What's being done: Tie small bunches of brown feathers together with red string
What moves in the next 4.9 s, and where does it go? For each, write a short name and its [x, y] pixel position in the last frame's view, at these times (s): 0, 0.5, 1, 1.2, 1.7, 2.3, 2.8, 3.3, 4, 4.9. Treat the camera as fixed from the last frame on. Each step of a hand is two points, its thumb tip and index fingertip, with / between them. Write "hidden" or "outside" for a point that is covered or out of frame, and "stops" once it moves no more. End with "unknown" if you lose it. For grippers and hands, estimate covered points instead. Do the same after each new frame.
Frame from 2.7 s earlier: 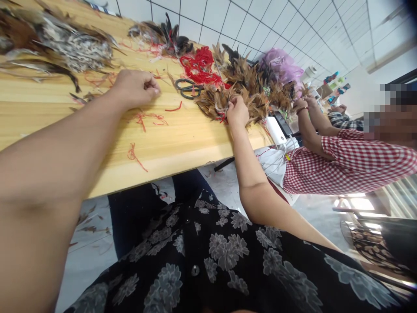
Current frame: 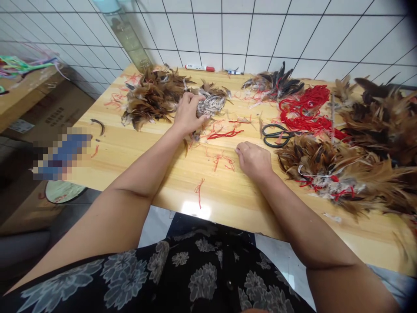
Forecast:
small pile of white-based brown feathers: [208, 102] [209, 99] [208, 114] [207, 121] [200, 123] stops
small brown feather bunch: hidden hidden hidden hidden hidden hidden hidden hidden [246, 125] [232, 134]
left hand: [214, 117]/[205, 100] [215, 109]/[208, 86] unknown
right hand: [238, 149]/[237, 151] [238, 149]/[236, 151] [238, 150]/[235, 150] [237, 148]/[235, 149] [241, 145]/[239, 145] [241, 145]/[238, 143] [228, 150]/[229, 139] [227, 150]/[226, 152] [236, 135]/[234, 151] [222, 146]/[225, 159]

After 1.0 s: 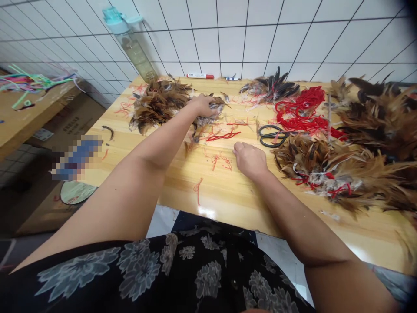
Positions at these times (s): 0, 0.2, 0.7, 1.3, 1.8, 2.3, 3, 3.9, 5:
small pile of white-based brown feathers: [207, 117] [206, 124] [196, 126] stops
small brown feather bunch: hidden hidden hidden hidden hidden hidden [242, 127] [229, 136] [228, 133]
right hand: [236, 151]/[234, 151] [236, 149]/[234, 150] [238, 146]/[237, 147] [239, 146]/[236, 144] [226, 151]/[228, 141] [226, 151]/[225, 154] [232, 136]/[233, 152] [219, 146]/[223, 160] [215, 148]/[223, 155]

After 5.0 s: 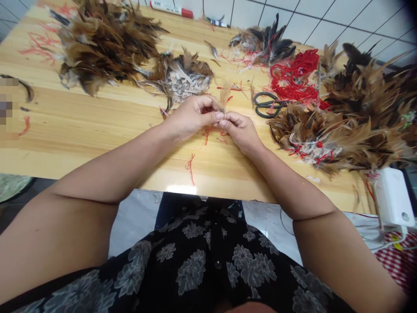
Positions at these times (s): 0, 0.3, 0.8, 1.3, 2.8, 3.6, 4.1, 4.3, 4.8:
small brown feather bunch: [225, 96] [233, 96] [238, 94] [234, 95] [219, 101] [218, 96] [220, 99] [223, 100] [228, 93]
left hand: [233, 120]/[216, 117] [210, 84]/[197, 87] [195, 68]/[182, 76] [210, 101]/[210, 105] [234, 117]/[214, 117] [233, 114]/[211, 114] [229, 119]/[213, 117] [219, 105]/[209, 106] [195, 95]/[191, 95]
right hand: [209, 116]/[216, 126] [219, 110]/[225, 123] [225, 104]/[226, 119] [215, 103]/[220, 120] [207, 119]/[221, 127] [206, 118]/[218, 124] [210, 121]/[219, 125] [213, 117]/[223, 125] [218, 112]/[225, 121]

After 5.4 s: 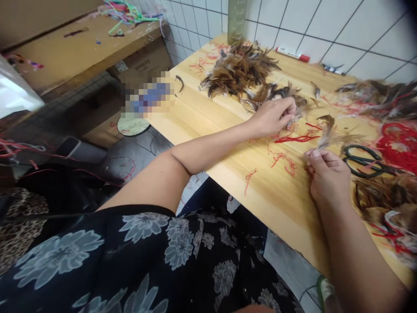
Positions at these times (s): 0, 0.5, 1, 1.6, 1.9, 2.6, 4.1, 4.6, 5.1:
small brown feather bunch: [327, 135] [319, 136] [314, 135] [315, 138] [315, 138] [306, 129] [327, 134] [332, 135] [332, 136]
left hand: [286, 119]/[287, 117] [313, 146]/[298, 143] [316, 156]/[296, 148] [320, 154]/[295, 145] [325, 155]/[299, 146] [319, 140]/[297, 141] [271, 90]/[271, 90] [274, 102]/[265, 102] [274, 109]/[265, 108]
right hand: [307, 153]/[307, 154] [307, 152]/[302, 154] [299, 153]/[300, 156] [292, 145]/[295, 158] [290, 145]/[294, 158] [289, 145]/[293, 155] [309, 146]/[302, 156] [317, 142]/[305, 155] [320, 142]/[304, 155]

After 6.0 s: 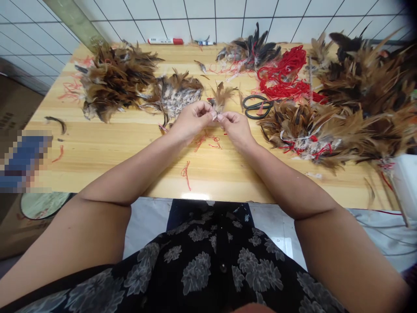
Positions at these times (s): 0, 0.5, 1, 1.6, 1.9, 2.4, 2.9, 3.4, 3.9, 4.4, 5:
small brown feather bunch: [220, 97] [214, 102] [214, 103] [215, 106] [215, 105] [217, 105] [217, 106] [215, 104] [220, 101] [215, 108] [201, 104]
left hand: [224, 111]/[210, 116] [218, 117]/[207, 123] [215, 120]/[207, 121] [216, 125]/[208, 121] [221, 122]/[207, 119] [220, 119]/[208, 122] [216, 123]/[206, 120] [210, 102]/[202, 112] [207, 102]/[196, 106] [216, 127]/[206, 121] [215, 112]/[204, 117]
right hand: [205, 107]/[215, 123] [211, 119]/[215, 124] [208, 116]/[213, 125] [205, 121]/[212, 130] [201, 119]/[213, 129] [205, 121]/[212, 128] [201, 122]/[216, 129] [202, 122]/[216, 129] [209, 116]/[220, 126] [203, 125]/[218, 131] [204, 129]/[208, 131]

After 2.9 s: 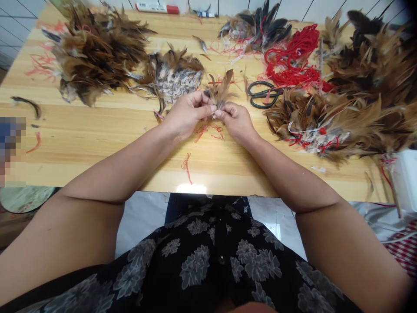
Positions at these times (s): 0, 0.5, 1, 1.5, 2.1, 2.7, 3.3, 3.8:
small brown feather bunch: [220, 92] [219, 89] [226, 86] [218, 94] [202, 89] [205, 92] [203, 91] [206, 93]
left hand: [218, 112]/[208, 107] [213, 86]/[204, 98] [209, 86]/[197, 91] [218, 117]/[208, 109] [217, 98]/[206, 104] [223, 99]/[209, 104] [218, 99]/[207, 104] [222, 105]/[208, 105]
right hand: [201, 110]/[217, 119] [204, 110]/[218, 119] [213, 102]/[223, 116] [204, 113]/[220, 121] [205, 118]/[209, 120] [202, 116]/[212, 119] [207, 114]/[211, 118] [202, 115]/[213, 120]

